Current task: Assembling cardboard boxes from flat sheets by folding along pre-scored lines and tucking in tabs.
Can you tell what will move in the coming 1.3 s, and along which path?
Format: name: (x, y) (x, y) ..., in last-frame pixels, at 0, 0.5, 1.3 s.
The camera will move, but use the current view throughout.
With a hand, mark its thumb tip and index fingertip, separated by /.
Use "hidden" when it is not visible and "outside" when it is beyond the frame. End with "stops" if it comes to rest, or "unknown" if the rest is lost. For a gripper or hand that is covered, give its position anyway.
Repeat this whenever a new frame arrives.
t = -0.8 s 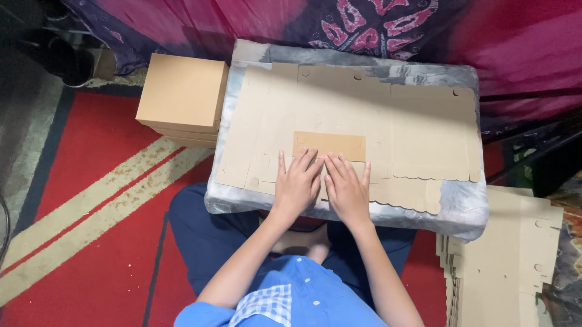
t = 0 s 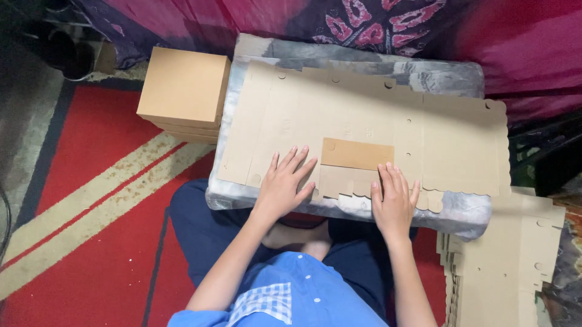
left hand: (314, 186)/(317, 160) (294, 200)/(299, 163) (297, 184)/(299, 172)
right hand: (374, 183)/(379, 167) (320, 175)/(324, 153) (321, 177)/(324, 154)

